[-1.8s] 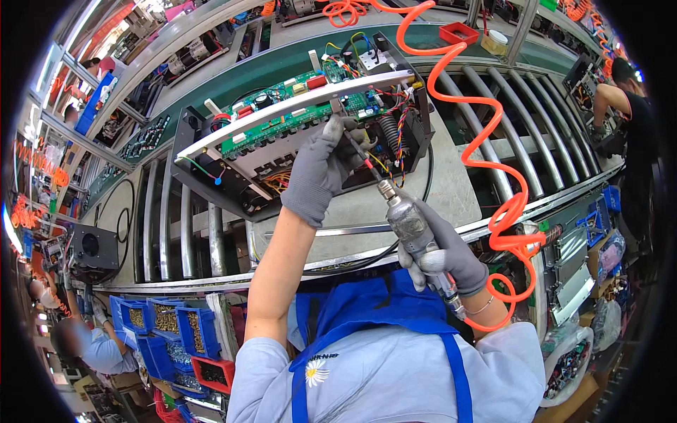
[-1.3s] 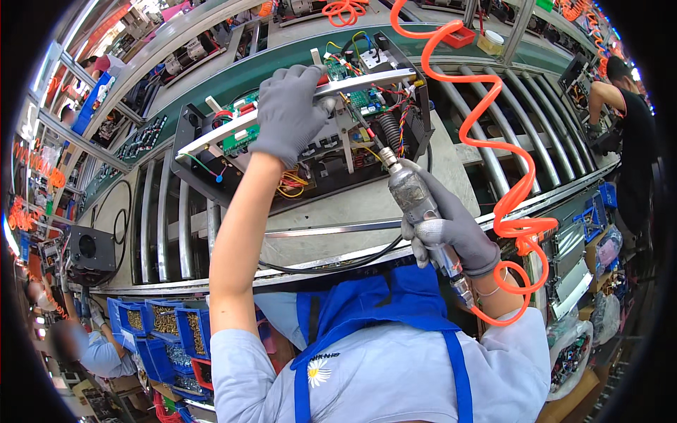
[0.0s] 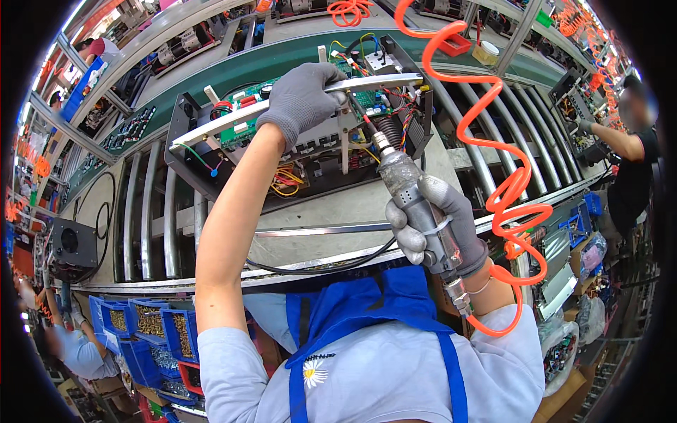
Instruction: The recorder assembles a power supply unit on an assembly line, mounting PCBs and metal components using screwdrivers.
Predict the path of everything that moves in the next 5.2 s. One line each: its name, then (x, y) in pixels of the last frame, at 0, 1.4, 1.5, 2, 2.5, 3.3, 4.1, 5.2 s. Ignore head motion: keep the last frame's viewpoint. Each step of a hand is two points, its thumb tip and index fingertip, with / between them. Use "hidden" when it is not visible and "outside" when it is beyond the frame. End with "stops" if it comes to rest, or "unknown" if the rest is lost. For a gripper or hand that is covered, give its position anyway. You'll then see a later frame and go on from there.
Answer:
pneumatic screwdriver with orange coiled hose: (415, 203) (429, 173) (420, 171) (424, 190) (418, 186) (421, 185) (432, 183) (423, 192)
long aluminium bar: (296, 98) (296, 86) (273, 96) (288, 96) stops
left hand: (342, 98)/(342, 83) (348, 97)/(344, 80) (328, 99)/(314, 76) (205, 370)/(199, 368) (199, 384)/(198, 378) (168, 362)/(165, 346) (176, 357)/(172, 352) (153, 369)/(153, 365)
right hand: (431, 174)/(392, 184) (461, 154)/(432, 179) (450, 160)/(427, 173) (448, 169)/(429, 184) (457, 157)/(380, 157) (457, 157)/(388, 164) (437, 173)/(434, 179) (459, 159)/(379, 164)

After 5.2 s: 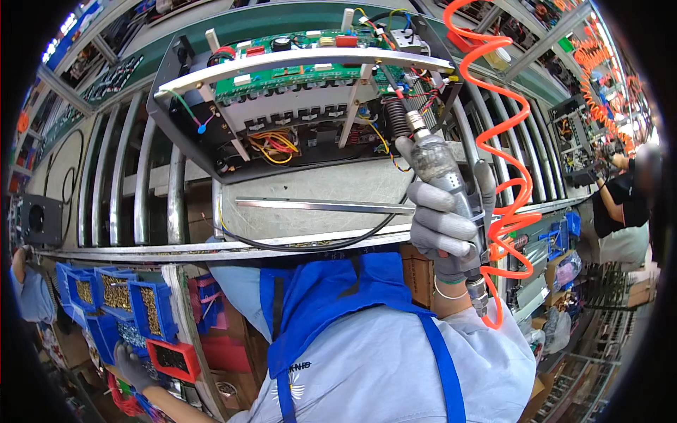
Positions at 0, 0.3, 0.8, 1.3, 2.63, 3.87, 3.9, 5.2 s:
pneumatic screwdriver with orange coiled hose: (444, 185) (437, 185) (426, 191) (424, 192) (416, 191) (422, 160) (426, 158) (418, 188)
black power supply chassis with green circuit board: (298, 108) (298, 108) (298, 108) (298, 108) (305, 98) (301, 93) (301, 94) (299, 99)
long aluminium bar: (305, 55) (305, 55) (305, 55) (305, 55) (314, 55) (318, 52) (317, 53) (299, 54)
left hand: (118, 346)/(119, 341) (111, 321)/(114, 312) (195, 141)/(210, 112) (367, 35)/(372, 32) (363, 64)/(364, 53) (363, 53)/(359, 43) (364, 53)/(360, 44) outside/(266, 7)
right hand: (485, 159)/(402, 146) (480, 162)/(403, 142) (465, 169)/(401, 148) (464, 171)/(396, 150) (441, 173)/(389, 155) (437, 144)/(396, 131) (444, 143)/(401, 131) (439, 188)/(389, 159)

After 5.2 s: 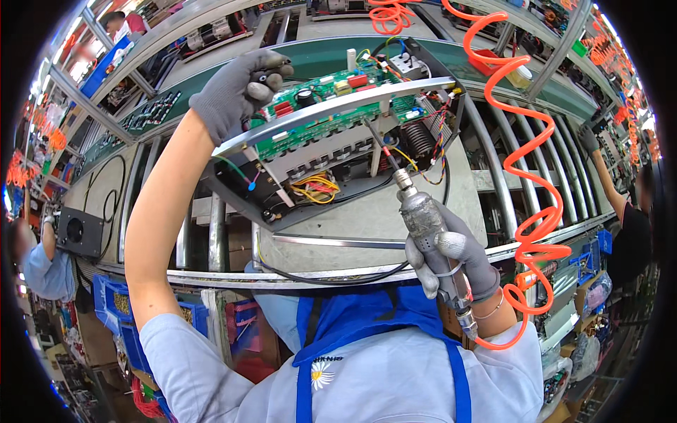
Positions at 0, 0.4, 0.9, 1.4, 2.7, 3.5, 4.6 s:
pneumatic screwdriver with orange coiled hose: (431, 235) (386, 261) (409, 278) (363, 268) (318, 267) (315, 264) (292, 271)
long aluminium bar: (330, 106) (330, 106) (330, 106) (330, 106) (318, 106) stops
left hand: (279, 56)/(287, 63) (236, 94)/(256, 94) (292, 232)/(305, 230) (220, 111)/(232, 99) (246, 130)/(255, 121) (244, 130)/(253, 122) (246, 125)/(244, 121)
right hand: (445, 237)/(407, 207) (396, 272)/(368, 233) (397, 253)/(390, 263) (360, 280)/(341, 233) (306, 289)/(306, 224) (304, 276)/(301, 228) (280, 265)/(278, 238)

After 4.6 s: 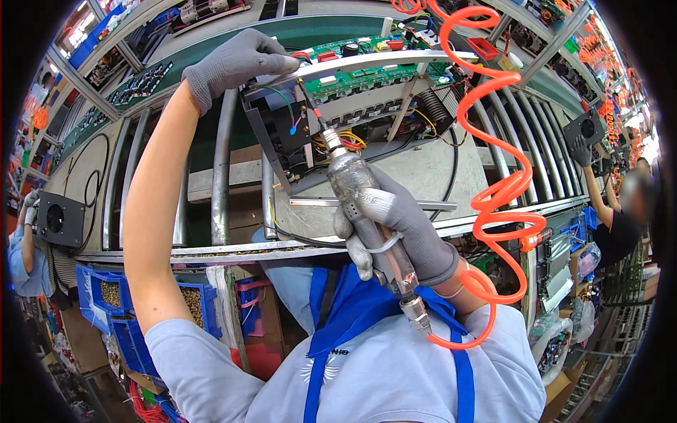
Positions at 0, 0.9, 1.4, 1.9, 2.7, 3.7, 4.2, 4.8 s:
pneumatic screwdriver with orange coiled hose: (366, 207) (483, 242) (489, 249) (484, 240) (494, 234) (494, 223) (499, 185) (502, 166)
left hand: (290, 68)/(280, 68) (416, 161)/(408, 162) (406, 155)/(405, 152) (406, 152)/(410, 152) (417, 140)/(418, 144) (402, 128)/(411, 133) (395, 148)/(405, 148) (424, 55)/(423, 47)
right hand: (364, 195)/(339, 177) (492, 225)/(470, 223) (498, 234)/(473, 228) (490, 246)/(462, 219) (505, 239)/(469, 215) (511, 229)/(464, 205) (516, 182)/(472, 159) (508, 157)/(477, 138)

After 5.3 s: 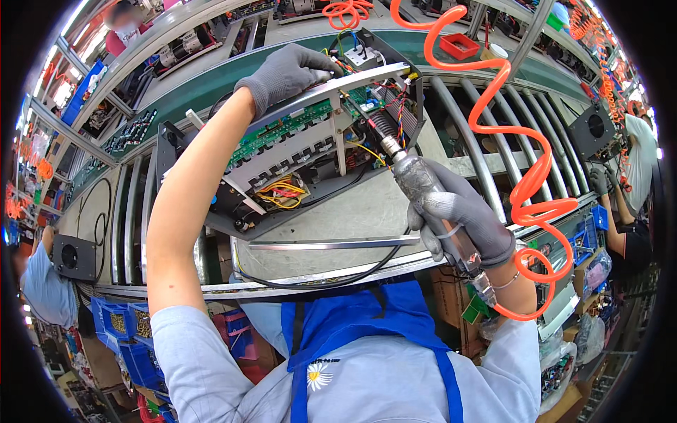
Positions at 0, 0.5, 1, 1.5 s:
pneumatic screwdriver with orange coiled hose: (432, 203) (428, 192) (426, 198) (427, 186)
left hand: (323, 77)/(335, 70) (319, 83)/(327, 78) (332, 101)/(323, 92) (329, 100)/(325, 89)
right hand: (431, 199)/(406, 171) (437, 179)/(399, 164) (404, 194)/(396, 165) (403, 189)/(395, 160)

